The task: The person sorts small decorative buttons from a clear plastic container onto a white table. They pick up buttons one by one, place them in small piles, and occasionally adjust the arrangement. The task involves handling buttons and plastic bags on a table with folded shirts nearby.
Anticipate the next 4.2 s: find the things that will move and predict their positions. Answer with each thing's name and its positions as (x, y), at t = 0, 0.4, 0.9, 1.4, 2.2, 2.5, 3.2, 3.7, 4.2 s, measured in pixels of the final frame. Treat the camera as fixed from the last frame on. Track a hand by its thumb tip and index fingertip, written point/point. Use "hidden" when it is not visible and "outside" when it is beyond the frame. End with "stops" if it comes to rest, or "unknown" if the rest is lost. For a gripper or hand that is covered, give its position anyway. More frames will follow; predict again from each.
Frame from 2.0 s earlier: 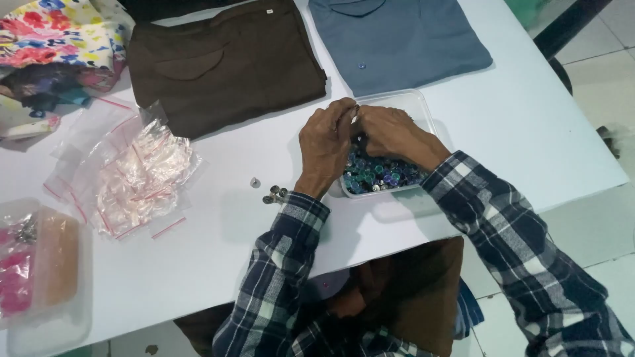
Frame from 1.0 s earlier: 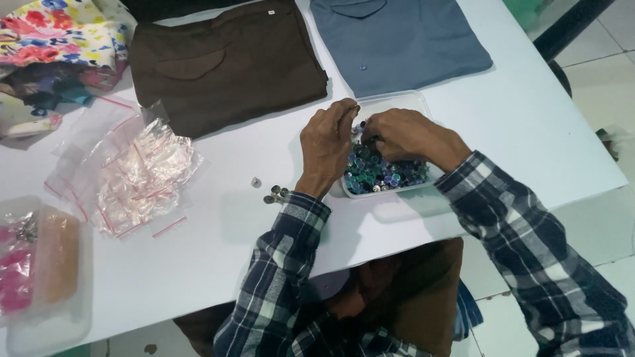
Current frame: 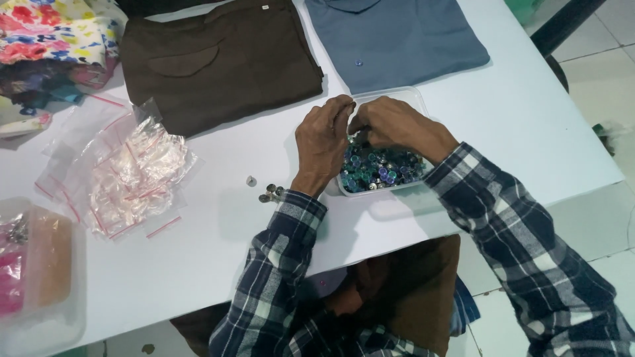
dark round button with silver back: (251, 181) (251, 181) (251, 181) (251, 181) (251, 181) (251, 181) (253, 179) (271, 185) hidden
dark round button with silver back: (353, 104) (354, 105) (356, 104) (310, 128) (262, 211) (260, 212) (267, 205) (267, 204) hidden
dark round button with silver back: hidden hidden (373, 114) (325, 129) (272, 210) (272, 210) (276, 205) (275, 203) hidden
left hand: (346, 110)/(351, 102) (346, 111)/(351, 103) (350, 110)/(353, 102) (305, 135)/(302, 125) (255, 216)/(258, 211) (256, 217)/(242, 200) (267, 216)/(243, 178) (269, 213)/(263, 183) (271, 213)/(265, 188)
right hand: (366, 136)/(366, 135) (372, 136)/(371, 136) (378, 118)/(369, 108) (329, 133)/(327, 121) (276, 211)/(272, 207) (278, 214)/(277, 190) (282, 209)/(279, 185) (280, 207)/(278, 183) (276, 209)/(273, 187)

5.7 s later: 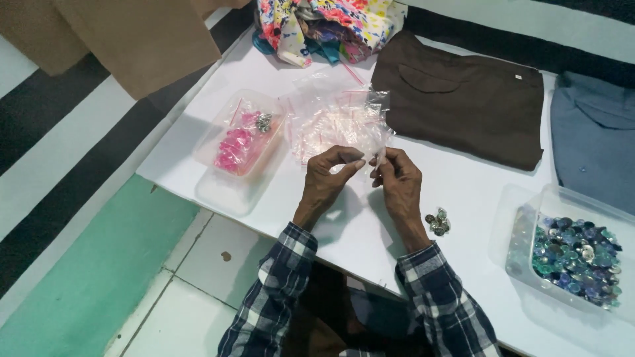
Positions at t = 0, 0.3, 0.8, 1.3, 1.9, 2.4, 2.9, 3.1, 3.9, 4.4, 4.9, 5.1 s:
small clear zip bag with red seal: (369, 164) (378, 161) (430, 172) (475, 185) (490, 198) (488, 194) (487, 199) (493, 197) (507, 205) (503, 208) stops
left hand: (364, 163)/(362, 156) (377, 163)/(377, 156) (410, 165)/(413, 162) (457, 176)/(435, 148) (488, 198)/(491, 195) (488, 203)/(489, 194) (481, 212)/(508, 210) (473, 213)/(498, 204) (503, 214)/(510, 216) (494, 218)/(501, 218) (493, 220)/(518, 211) (491, 219)/(508, 213)
right hand: (381, 156)/(375, 152) (384, 157)/(390, 141) (455, 180)/(450, 171) (494, 189)/(496, 190) (495, 203)/(489, 197) (498, 204)/(506, 197) (513, 206)/(529, 205) (511, 206)/(525, 202) (534, 209)/(530, 201) (522, 232)/(510, 215) (521, 220)/(509, 215) (523, 226)/(508, 220)

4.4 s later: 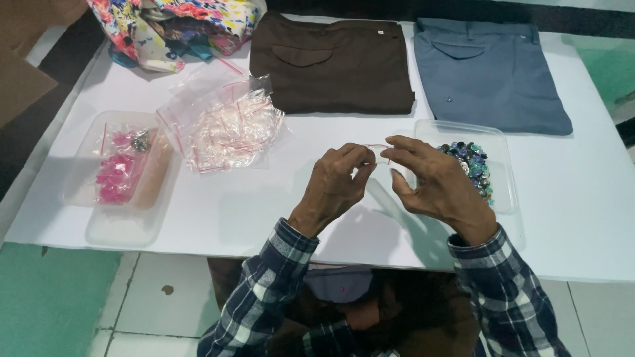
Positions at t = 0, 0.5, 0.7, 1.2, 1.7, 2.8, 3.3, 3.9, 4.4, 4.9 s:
small clear zip bag with red seal: (378, 155) (376, 150) (375, 151) (382, 156) (401, 165) (386, 171) (384, 177) (374, 182) (353, 175) (336, 156)
left hand: (371, 166)/(374, 164) (370, 168)/(383, 153) (368, 168)/(377, 158) (376, 169)/(381, 162) (391, 185)/(400, 177) (384, 183)/(380, 178) (380, 187)/(375, 182) (368, 191)/(365, 187) (347, 177)/(346, 175) (327, 158)/(325, 153)
right hand: (395, 171)/(380, 160) (393, 161)/(382, 160) (396, 165)/(382, 164) (394, 162)/(381, 165) (408, 169)/(400, 171) (395, 181)/(390, 181) (391, 186)/(385, 184) (380, 186)/(378, 186) (359, 175)/(357, 164) (350, 179)/(350, 155)

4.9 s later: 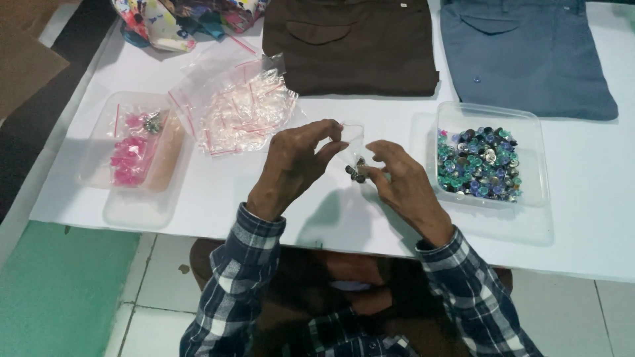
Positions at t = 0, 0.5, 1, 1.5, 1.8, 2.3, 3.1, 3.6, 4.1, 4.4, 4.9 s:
small clear zip bag with red seal: (351, 144) (339, 148) (340, 144) (340, 148) (340, 150) (341, 157) (327, 154) (341, 155) (322, 144) (334, 147) (343, 151)
left hand: (342, 146)/(339, 140) (330, 153)/(329, 146) (330, 149)/(329, 145) (331, 151)/(332, 143) (331, 151)/(333, 147) (341, 157)/(340, 151) (318, 156)/(318, 148) (342, 157)/(339, 149) (314, 147)/(315, 140) (326, 148)/(326, 141) (341, 154)/(341, 146)
right hand: (365, 168)/(366, 142) (367, 172)/(362, 164) (359, 170)/(354, 169) (364, 172)/(358, 169) (371, 159)/(368, 151) (357, 143)/(352, 135) (357, 168)/(356, 163) (351, 139)/(346, 126) (356, 176)/(354, 164) (356, 179)/(352, 173) (353, 135)/(357, 127)

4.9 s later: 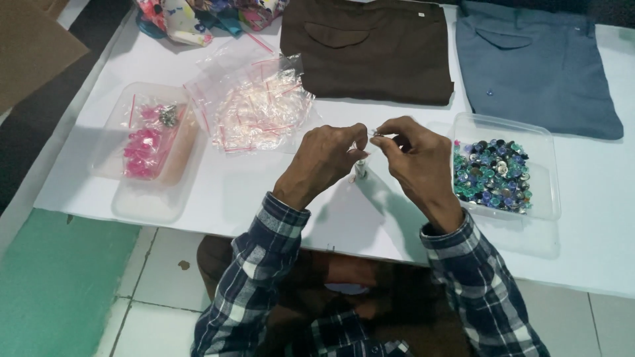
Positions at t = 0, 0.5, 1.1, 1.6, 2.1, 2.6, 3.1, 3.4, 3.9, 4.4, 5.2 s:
small clear zip bag with red seal: (363, 154) (351, 143) (358, 144) (363, 141) (367, 130) (364, 132) (364, 144) (366, 146) (359, 147) (346, 140) (144, 122)
left hand: (360, 157)/(362, 149) (340, 147)/(341, 139) (345, 150)/(351, 143) (353, 152)/(358, 143) (376, 142)/(368, 110) (351, 141)/(356, 104) (361, 139)/(356, 118) (362, 138)/(365, 131) (355, 136)/(358, 135) (340, 126)/(344, 121) (118, 109)/(101, 102)
right hand: (375, 139)/(380, 131) (365, 169)/(367, 158) (376, 152)/(373, 141) (370, 138)/(368, 111) (371, 142)/(373, 125) (374, 132)/(378, 114) (370, 133)/(369, 131) (369, 134)/(369, 133) (366, 133)/(365, 128) (345, 152)/(346, 143) (161, 123)/(166, 109)

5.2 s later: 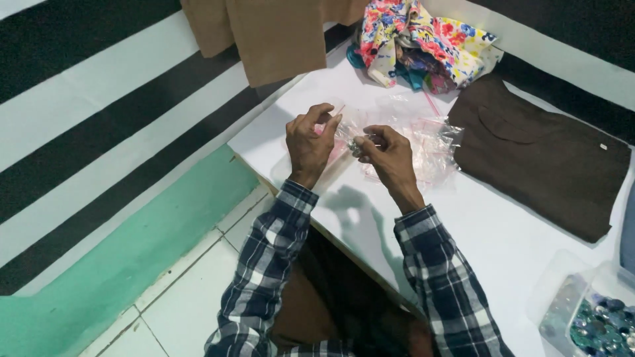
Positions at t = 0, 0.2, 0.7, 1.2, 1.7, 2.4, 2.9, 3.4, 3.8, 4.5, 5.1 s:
small clear zip bag with red seal: (348, 132) (334, 124) (327, 144) (336, 145) stops
left hand: (340, 117)/(333, 108) (322, 111)/(316, 103) (324, 124)/(321, 121) (342, 125)/(334, 124) (569, 296)/(581, 294) (612, 316)/(633, 317) (619, 306)/outside (596, 299)/(616, 307) (593, 300)/(613, 306) (597, 301)/(617, 303) (620, 312)/outside
right hand: (359, 139)/(364, 129) (339, 128)/(352, 117) (326, 151)/(327, 141) (354, 173)/(362, 153) outside outside/(630, 319) outside outside (633, 331)/outside (620, 327)/(626, 317) outside/(620, 323)

